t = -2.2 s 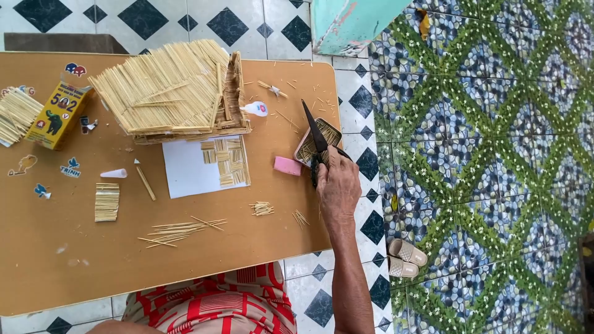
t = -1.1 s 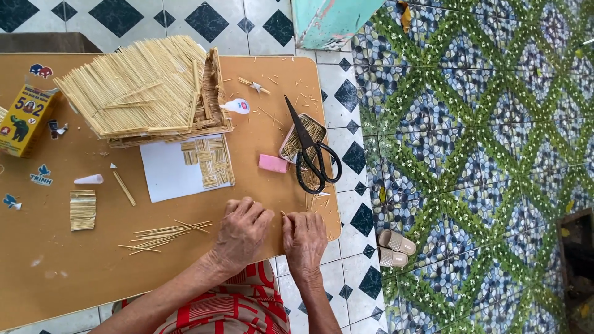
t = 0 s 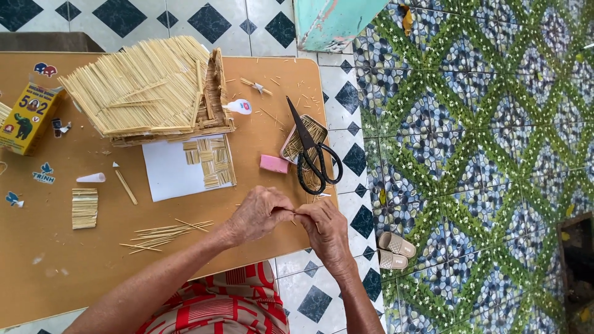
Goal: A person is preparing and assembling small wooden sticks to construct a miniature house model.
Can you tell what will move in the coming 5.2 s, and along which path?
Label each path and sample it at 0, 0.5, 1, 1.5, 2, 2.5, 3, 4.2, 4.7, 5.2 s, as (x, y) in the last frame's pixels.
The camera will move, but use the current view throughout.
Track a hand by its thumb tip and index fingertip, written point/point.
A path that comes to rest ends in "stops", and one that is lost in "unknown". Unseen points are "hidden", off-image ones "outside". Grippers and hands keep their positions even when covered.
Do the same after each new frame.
small bunch of thin wooden sticks: (291, 212) (283, 210) (281, 213) (281, 215) (282, 215) (283, 213) (285, 214) (297, 220) stops
left hand: (297, 216)/(289, 220) (276, 207)/(278, 212) (274, 211)/(277, 215) (272, 213)/(274, 219) (272, 213)/(276, 217) (276, 211)/(278, 215) (281, 212)/(281, 217) (290, 219)/(293, 220) (291, 219)/(292, 221) (293, 227)/(297, 230)
right hand: (297, 213)/(296, 213) (289, 222)/(294, 213) (291, 218)/(296, 218) (290, 220)/(300, 220) (292, 219)/(299, 221) (298, 225)/(297, 227) (298, 226)/(294, 219) (296, 227)/(312, 214) (297, 225)/(312, 211) (297, 231)/(317, 214)

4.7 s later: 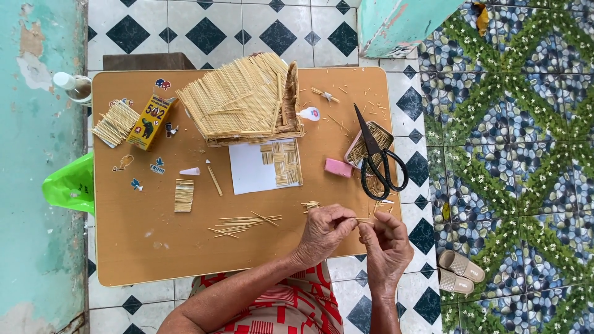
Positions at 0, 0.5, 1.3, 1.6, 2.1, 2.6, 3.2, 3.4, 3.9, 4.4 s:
small bunch of thin wooden sticks: (363, 221) (363, 225) (364, 226) (358, 222) (349, 214) (326, 193) (297, 166) hidden hidden hidden
left hand: (357, 219)/(358, 221) (359, 227)/(362, 231) (362, 230)/(368, 232) (357, 221)/(361, 226) (348, 216)/(354, 215) (325, 201)/(330, 203) (294, 170)/(301, 168) (275, 169)/(288, 164) (256, 169)/(268, 162) (271, 158)/(287, 152)
right hand: (361, 227)/(377, 214) (362, 231)/(384, 217) (362, 227)/(366, 222) (355, 222)/(359, 214) (346, 218)/(347, 211) (323, 207)/(324, 200) (295, 169)/(294, 163) (276, 169)/(272, 164) (252, 171)/(252, 170) (273, 158)/(272, 153)

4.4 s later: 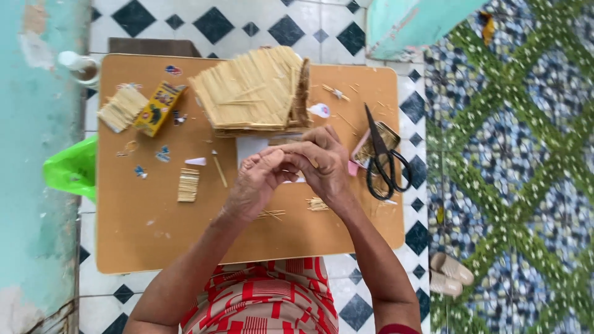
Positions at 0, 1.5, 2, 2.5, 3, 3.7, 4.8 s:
small bunch of thin wooden sticks: hidden hidden hidden hidden hidden (293, 121) (299, 132)
left hand: (282, 153)/(298, 148) (334, 228)/(372, 263) unknown
right hand: (285, 152)/(285, 148) (330, 129)/(332, 127) (330, 135)/(329, 134) (330, 139)/(328, 139) (279, 132)/(278, 128) (297, 121)/(293, 117) (317, 125)/(317, 122)

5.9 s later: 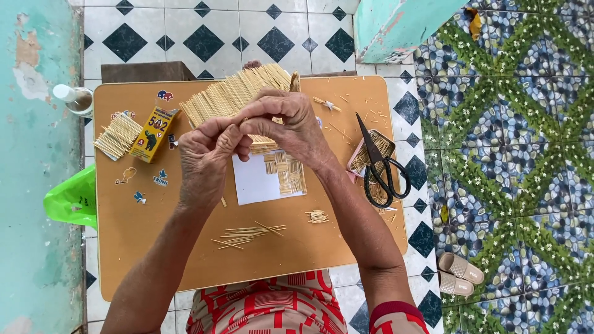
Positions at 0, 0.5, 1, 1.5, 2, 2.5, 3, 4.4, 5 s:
small bunch of thin wooden sticks: hidden hidden (288, 108) (298, 120) (296, 120) (304, 117) (279, 128) (293, 137) (300, 158)
left hand: (243, 128)/(245, 121) (252, 129)/(256, 126) (282, 114)/(287, 105) (289, 121)/(298, 119) (289, 120)/(296, 118) (292, 117)/(301, 120) (272, 124)/(281, 125) (301, 144)/(302, 140) (301, 162)/(302, 164)
right hand: (239, 128)/(235, 118) (248, 124)/(246, 120) (300, 94)/(300, 90) (317, 83)/(316, 84) (317, 82)/(319, 80) (301, 100)/(304, 95) (317, 81)/(320, 81) (292, 141)/(294, 132) (320, 209)/(323, 209)

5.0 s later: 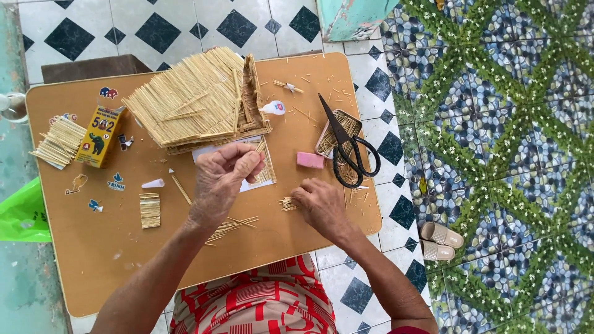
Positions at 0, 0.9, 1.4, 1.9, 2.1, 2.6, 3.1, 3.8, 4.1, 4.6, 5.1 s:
small bunch of thin wooden sticks: (259, 148) (257, 146) (223, 111) (203, 106) (201, 105) (199, 108) (201, 104) (203, 102) (202, 100) (209, 109) (214, 112)
left hand: (260, 153)/(263, 154) (258, 149)/(259, 149) (219, 109)/(221, 107) (195, 101)/(202, 102) (194, 103)/(201, 103) (195, 108)/(202, 107) (199, 107)/(206, 107) (203, 102)/(211, 107) (216, 102)/(217, 107) (210, 115)/(219, 113) (229, 118)/(227, 114)
right hand: (291, 198)/(295, 198) (294, 186)/(298, 188) (237, 126)/(249, 126) (211, 103)/(212, 105) (209, 99)/(210, 101) (204, 100)/(208, 104) (204, 94)/(205, 98) (202, 101)/(200, 92) (202, 105)/(201, 90) (206, 105)/(207, 98) (209, 105)/(210, 103)

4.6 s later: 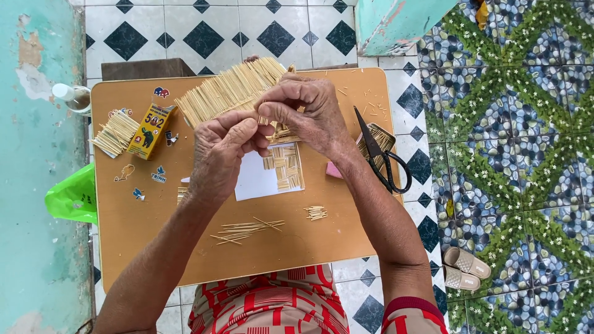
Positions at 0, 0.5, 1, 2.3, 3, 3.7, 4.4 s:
small bunch of thin wooden sticks: (257, 114) (261, 117) (263, 119) (268, 136) (278, 146) (274, 149) hidden
left hand: (257, 120)/(264, 118) (274, 124)/(270, 120) (274, 130)/(270, 126) (267, 137)/(276, 131) (288, 151)/(282, 142) (276, 149)/(277, 141) (280, 153)/(276, 147)
right hand: (256, 110)/(258, 104) (259, 111)/(260, 109) (260, 122)/(253, 112) (259, 123)/(264, 127) (261, 135)/(269, 139) (259, 134)/(264, 140) (258, 144)/(256, 139)

